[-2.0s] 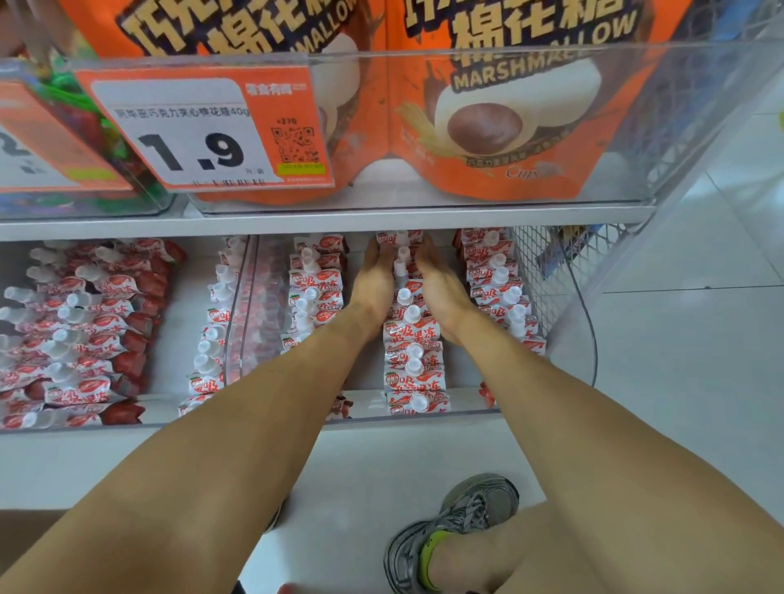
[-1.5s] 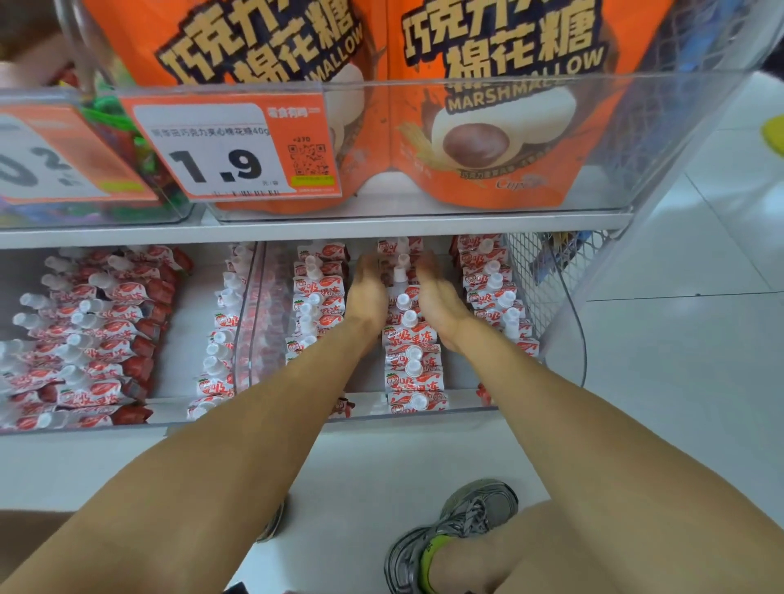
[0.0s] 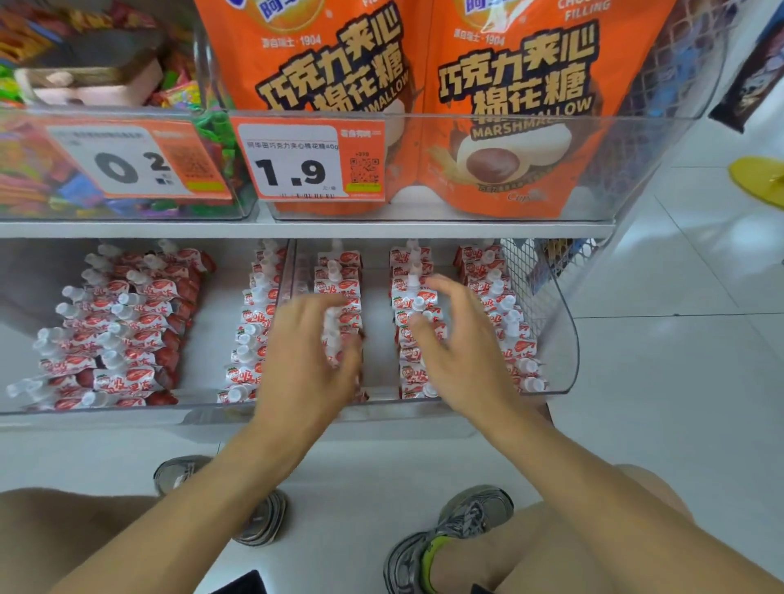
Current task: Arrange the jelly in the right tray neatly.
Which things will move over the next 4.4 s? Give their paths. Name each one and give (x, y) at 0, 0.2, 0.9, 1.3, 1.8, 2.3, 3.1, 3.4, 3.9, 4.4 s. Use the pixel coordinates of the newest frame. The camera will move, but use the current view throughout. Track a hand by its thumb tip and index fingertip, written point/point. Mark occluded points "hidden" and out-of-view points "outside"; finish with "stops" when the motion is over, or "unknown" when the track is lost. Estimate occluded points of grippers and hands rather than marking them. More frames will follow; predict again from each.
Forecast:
row of red and white jelly pouches: (341, 316) (341, 316) (337, 331) (338, 330) (339, 331) (339, 332) (327, 328) (323, 328) (319, 330) (317, 302)
left hand: (353, 335)/(342, 298) (308, 368)/(283, 309) (296, 371)/(288, 311) (296, 372)/(284, 308) (299, 373)/(286, 312) (297, 372)/(286, 309) (295, 373)/(282, 307) (299, 373)/(282, 307) (274, 374)/(276, 308) (303, 387)/(316, 345)
right hand: (416, 311)/(430, 274) (337, 297)/(364, 271) (339, 282)/(360, 284) (344, 300)/(343, 286) (350, 255)/(353, 269) (331, 259)/(339, 278) (326, 312)/(335, 334) (332, 323)/(336, 345) (313, 348)/(338, 356) (367, 412)/(364, 383)

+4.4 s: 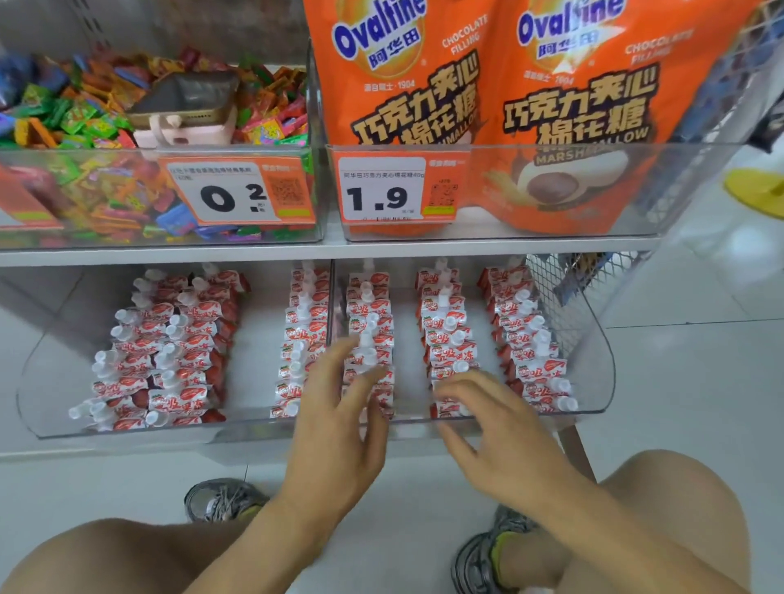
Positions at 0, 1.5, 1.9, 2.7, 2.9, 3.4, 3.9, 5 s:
row of red and white jelly pouches: (196, 347) (196, 347) (196, 347) (191, 340) (195, 343) (203, 343) (211, 345) (230, 342)
left hand: (372, 400)/(384, 359) (281, 388)/(248, 352) (321, 392)/(316, 352) (188, 420)/(182, 382) (180, 425)/(184, 379) (211, 407)/(181, 335) (208, 397)/(199, 344) (233, 351)/(206, 321)
right hand: (437, 422)/(428, 394) (303, 389)/(295, 366) (324, 358)/(331, 300) (173, 410)/(207, 343) (182, 420)/(213, 345) (210, 424)/(219, 375) (222, 389)/(244, 357) (224, 323)/(243, 314)

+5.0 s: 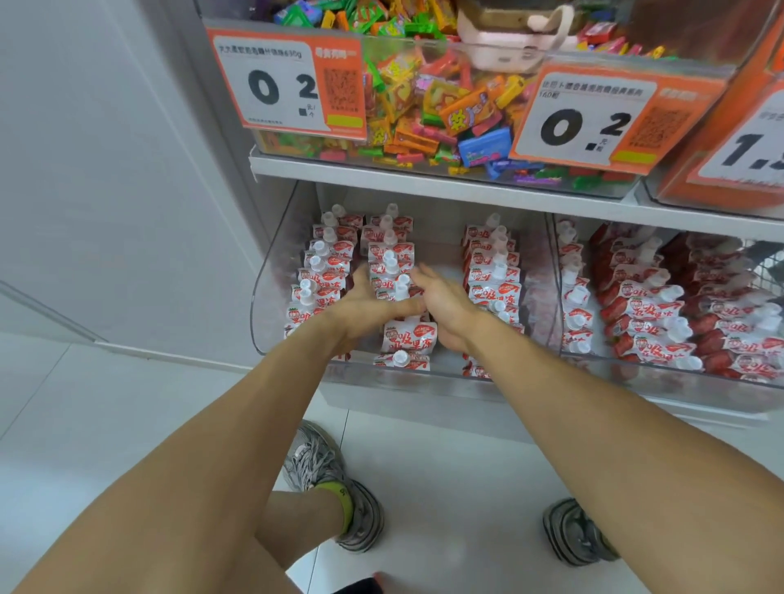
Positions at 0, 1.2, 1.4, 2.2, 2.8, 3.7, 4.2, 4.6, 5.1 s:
left hand: (429, 303)/(383, 266) (409, 234)/(384, 224) (414, 233)/(392, 226) (418, 235)/(421, 230) (417, 237)/(422, 236) (415, 283)/(398, 286) (406, 299)/(399, 321) (415, 301)/(408, 326) (314, 269)/(310, 257)
right hand: (409, 272)/(414, 266) (411, 237)/(423, 222) (413, 239)/(426, 222) (418, 234)/(422, 227) (421, 227)/(417, 230) (406, 289)/(412, 299) (394, 327)/(403, 339) (396, 361)/(407, 351) (405, 305)/(423, 275)

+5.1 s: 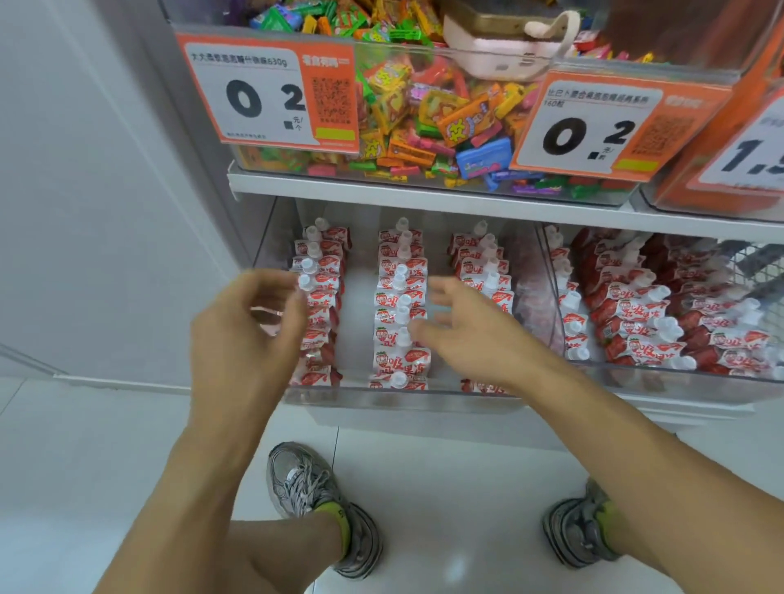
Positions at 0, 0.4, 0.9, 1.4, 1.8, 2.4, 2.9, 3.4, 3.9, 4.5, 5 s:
row of red and white jelly pouches: (317, 300) (309, 308) (301, 306) (300, 304) (299, 306) (309, 308) (311, 304) (310, 306) (314, 288) stops
clear plastic tray: (401, 314) (401, 314) (401, 314) (401, 314) (401, 314) (401, 314) (401, 314) (401, 314) (401, 314) (397, 309) (407, 295)
left hand: (305, 291)/(300, 279) (256, 346)/(268, 337) (258, 351)/(253, 335) (255, 353)/(258, 337) (256, 347)/(257, 327) (256, 346)/(272, 345) (249, 359)/(262, 363) (253, 353)/(264, 361) (279, 355)/(268, 315) (354, 406)/(357, 401) (362, 364)/(363, 364)
right hand: (403, 323)/(418, 289) (303, 282)/(305, 302) (299, 346)/(304, 358) (270, 377)/(282, 356) (283, 357)/(301, 338) (314, 247)/(333, 249) (317, 220)/(304, 230) (312, 233)/(299, 245) (392, 376)/(381, 343) (444, 428)/(442, 411) (443, 365)/(442, 374)

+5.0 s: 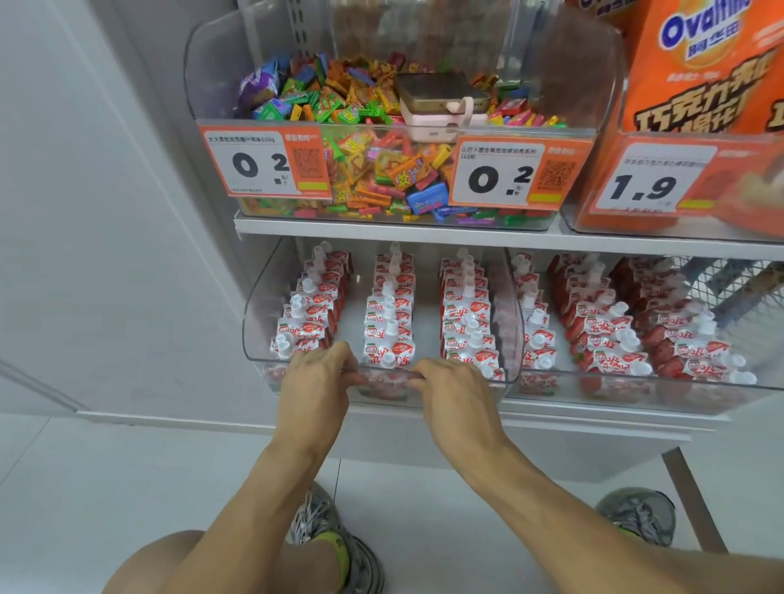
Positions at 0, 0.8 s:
clear plastic tray: (386, 316) (401, 309)
left hand: (348, 379)/(347, 376) (435, 381)/(435, 370)
right hand: (419, 376)/(418, 384) (526, 384)/(514, 369)

